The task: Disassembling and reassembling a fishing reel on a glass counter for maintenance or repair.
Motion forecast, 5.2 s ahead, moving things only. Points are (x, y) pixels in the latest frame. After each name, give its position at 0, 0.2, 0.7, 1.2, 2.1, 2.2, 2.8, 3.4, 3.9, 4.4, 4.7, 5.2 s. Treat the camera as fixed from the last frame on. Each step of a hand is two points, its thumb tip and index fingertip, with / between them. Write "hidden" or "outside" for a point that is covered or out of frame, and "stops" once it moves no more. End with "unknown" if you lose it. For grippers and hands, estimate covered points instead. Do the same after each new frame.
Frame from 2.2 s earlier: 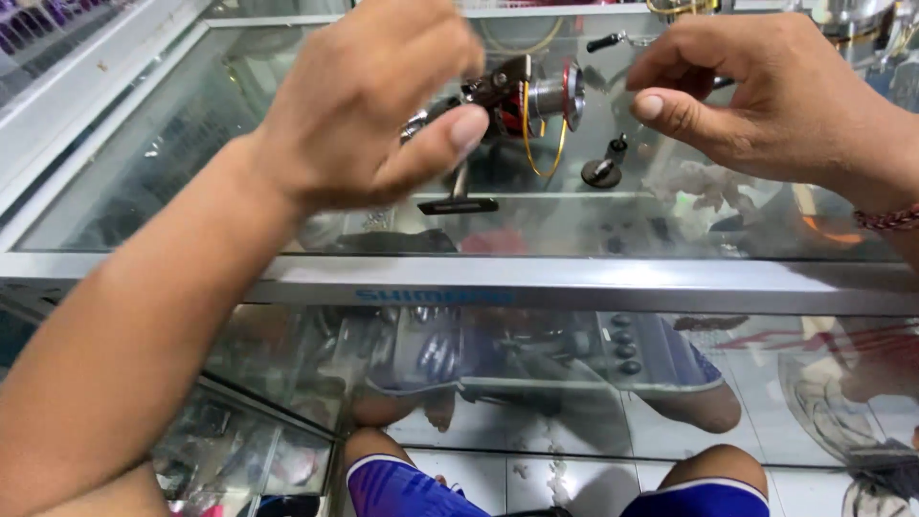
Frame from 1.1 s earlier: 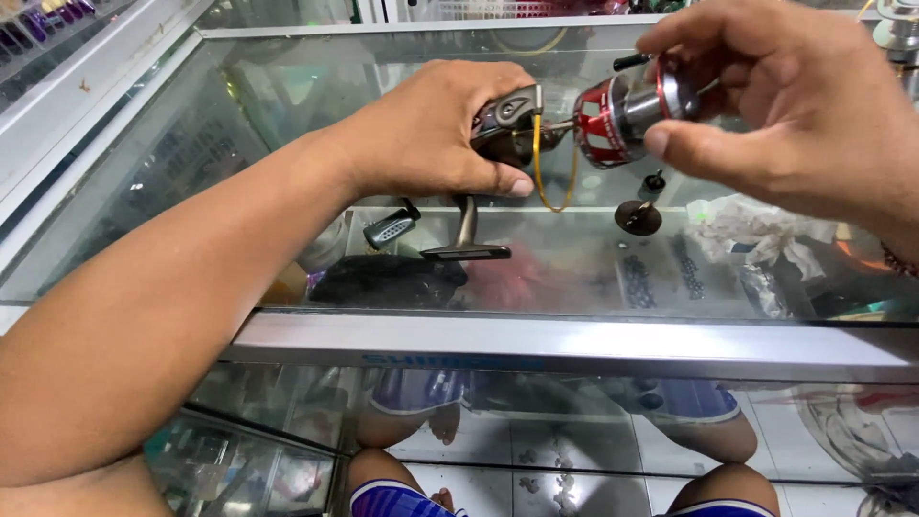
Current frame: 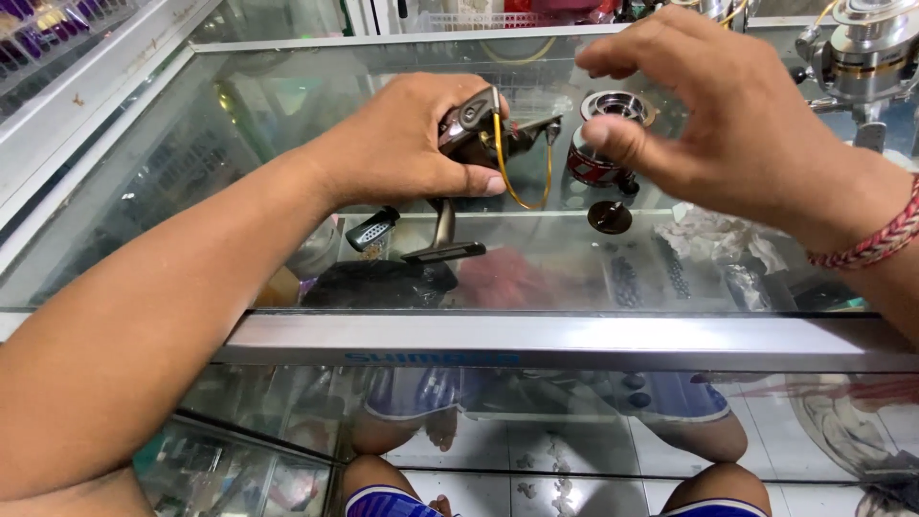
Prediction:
dark fishing reel body with gold bail: (471, 134) (483, 142) (487, 149) (484, 156) (479, 155) (481, 156) (485, 158) (498, 156) (500, 155) (503, 158) (503, 162) (507, 168)
crumpled white tissue: (721, 237) (721, 237) (721, 237) (721, 237) (721, 237) (721, 237) (721, 237) (721, 237) (579, 90) (584, 164) (586, 160) (582, 166)
left hand: (498, 189)/(497, 139) (516, 198)/(487, 152) (515, 202)/(507, 161) (501, 213)/(521, 163) (494, 216)/(514, 160) (495, 217)/(514, 162) (504, 219)/(513, 164) (510, 206)/(484, 167) (513, 209)/(502, 166) (510, 209)/(499, 166) (510, 211)/(502, 171) (512, 220)/(506, 181)
right hand: (586, 132)/(590, 62) (545, 178)/(534, 113) (540, 153)/(539, 142) (561, 155)/(562, 149) (613, 276)/(580, 263) (612, 275)/(579, 250) (601, 147)/(599, 124) (687, 253)/(662, 190) (610, 57)/(590, 54) (550, 158)/(559, 157) (558, 165)/(554, 157) (561, 170)/(557, 165)

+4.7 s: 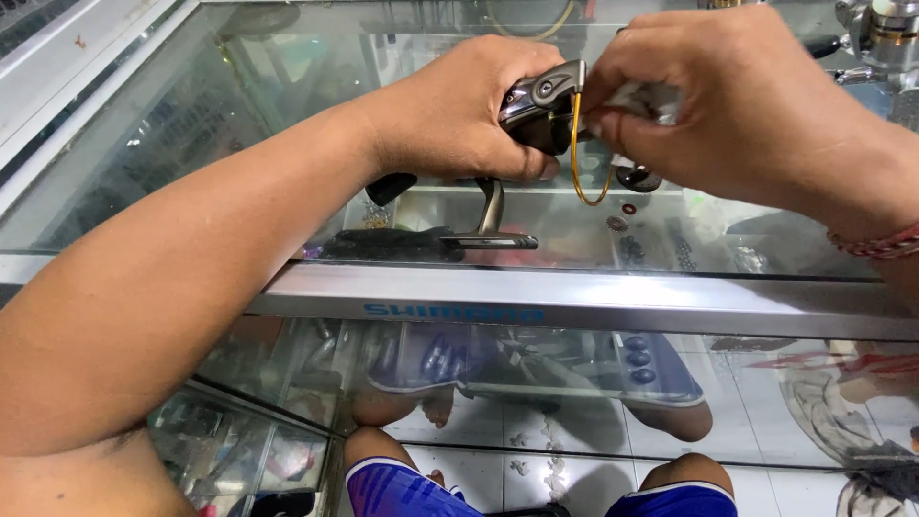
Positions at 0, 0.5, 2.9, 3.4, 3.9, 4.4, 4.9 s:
dark fishing reel body with gold bail: (540, 112) (546, 118) (594, 49) (722, 488) outside outside (734, 451)
crumpled white tissue: (642, 101) (634, 109) (803, 179) stops
left hand: (543, 166)/(539, 122) (546, 175)/(544, 132) (667, 77)/outside outside/(794, 338) outside outside/(552, 387) outside
right hand: (597, 118)/(595, 109) (600, 124)/(598, 117) outside/(867, 34) outside outside outside outside

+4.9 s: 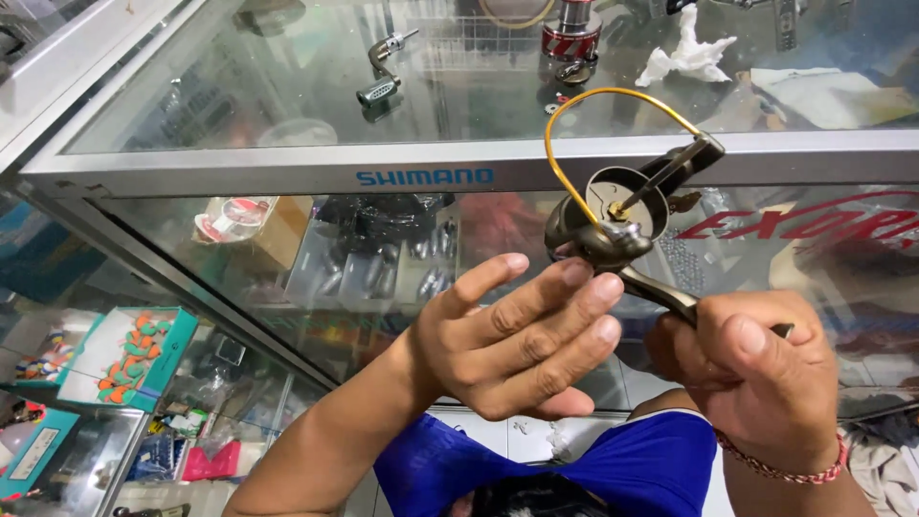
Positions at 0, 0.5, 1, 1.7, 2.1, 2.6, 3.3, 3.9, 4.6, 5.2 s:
dark fishing reel body with gold bail: (610, 220) (606, 234) (606, 227) (603, 240) (584, 292) (579, 282) (575, 276) (572, 278) (521, 295) (418, 38)
left hand: (585, 420)/(614, 325) (534, 353)/(506, 257) (569, 383)/(578, 322) (558, 324)/(536, 231) (601, 346)/(569, 243) (622, 366)/(530, 217) (583, 358)/(534, 219) (536, 318)/(540, 222) (553, 327)/(522, 250) (457, 80)/(427, 73)
right hand: (734, 329)/(756, 375) (730, 340)/(748, 378) (712, 333)/(732, 377) (722, 339)/(741, 375) (726, 369)/(744, 397) (691, 380)/(727, 404) (699, 364)/(726, 392) (692, 363)/(726, 387) (676, 396)/(611, 367) (642, 40)/(630, 34)

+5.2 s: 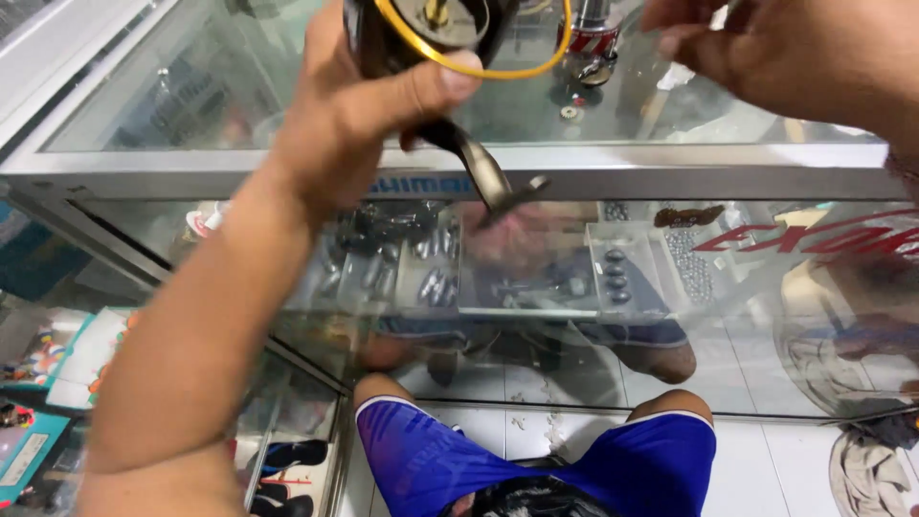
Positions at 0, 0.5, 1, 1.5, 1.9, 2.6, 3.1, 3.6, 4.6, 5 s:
dark fishing reel body with gold bail: (431, 32) outside outside (476, 26) (478, 34) (480, 20) stops
small toothed metal washer: (569, 112) (569, 112) (569, 112) (572, 112) (576, 123) (601, 14) (592, 25) (589, 19) (580, 26) (577, 29)
left hand: (474, 81)/(440, 71) outside (484, 2)/(480, 1) (491, 54)/(485, 39) (502, 68)/(489, 48) (504, 48)/(495, 36) (502, 50)/(495, 37) (502, 54)/(488, 37) (501, 47)/(506, 38) (503, 49)/(508, 39)
right hand: (669, 35)/(656, 27) (601, 66)/(559, 61) (606, 108)/(584, 102) (587, 120)/(567, 115) (590, 132)/(570, 128) (603, 29)/(595, 5) (593, 48)/(587, 16) (593, 32)/(581, 14) (587, 20)/(586, 32) (585, 39)/(573, 28)

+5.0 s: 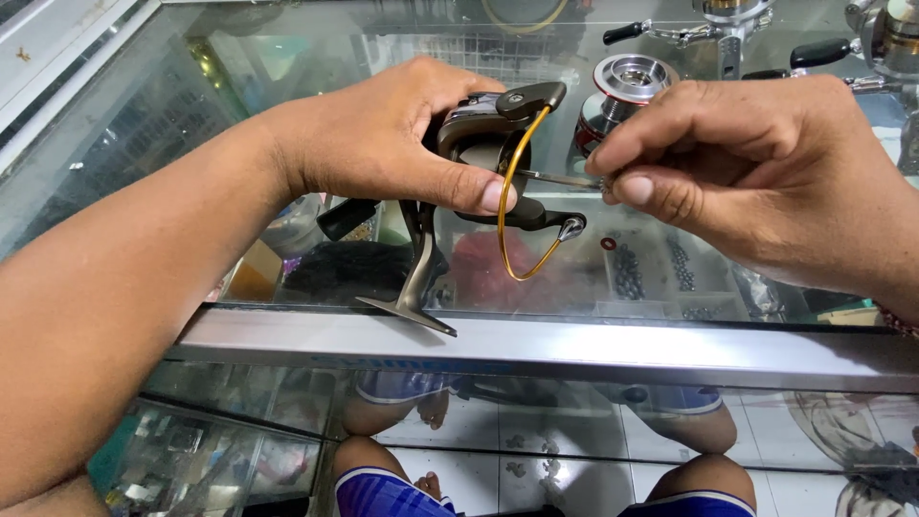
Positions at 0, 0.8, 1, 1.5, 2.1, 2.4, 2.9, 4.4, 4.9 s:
dark fishing reel body with gold bail: (478, 154) (481, 145) (481, 144) (486, 145) (490, 154) (494, 150) (501, 148) stops
small toothed metal washer: (606, 184) (602, 175) (605, 174) (609, 175) (613, 175) (615, 176) (625, 160) (645, 143) (640, 141)
left hand: (506, 204)/(512, 169) (516, 189)/(494, 153) (521, 184)/(507, 147) (520, 184)/(515, 142) (519, 193)/(533, 113) (527, 190)/(534, 119) (539, 184)/(535, 133) (556, 188)/(504, 140) (558, 190)/(505, 143)
right hand: (615, 192)/(599, 173) (603, 174)/(598, 162) (607, 174)/(599, 154) (609, 174)/(599, 159) (615, 186)/(598, 165) (611, 187)/(612, 150) (625, 166)/(621, 134) (636, 145)/(632, 119) (629, 144)/(630, 115)

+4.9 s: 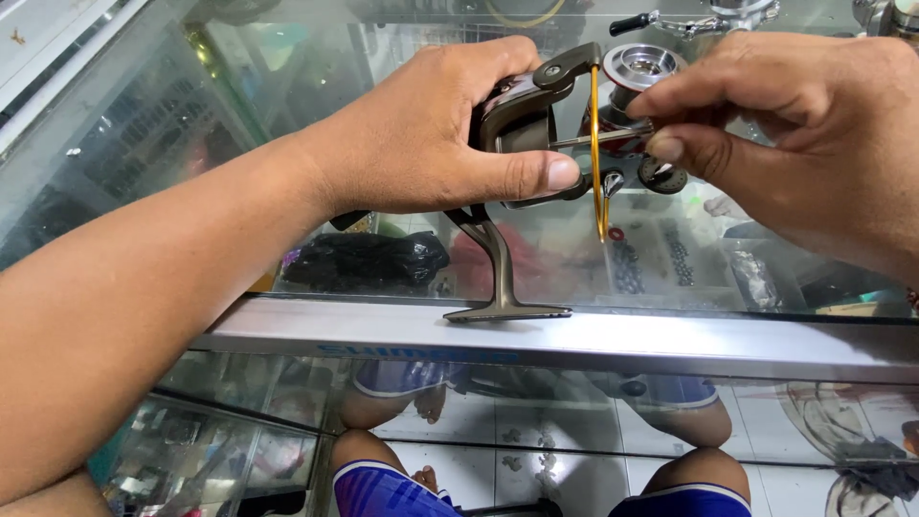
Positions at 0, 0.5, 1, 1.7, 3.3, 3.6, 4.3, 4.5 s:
dark fishing reel body with gold bail: (514, 136) (518, 136) (517, 137) (518, 136) (561, 146) (561, 146) (561, 146) (517, 138)
small toothed metal washer: (649, 129) (650, 128) (651, 133) (645, 139) (624, 143) (624, 143) (624, 143) (570, 136)
right hand: (639, 132)/(640, 102) (641, 133)/(638, 111) (642, 136)/(643, 115) (629, 147)/(634, 114) (653, 138)/(649, 109) (677, 223)/(680, 233) (659, 234)/(612, 225) (655, 237)/(628, 235)

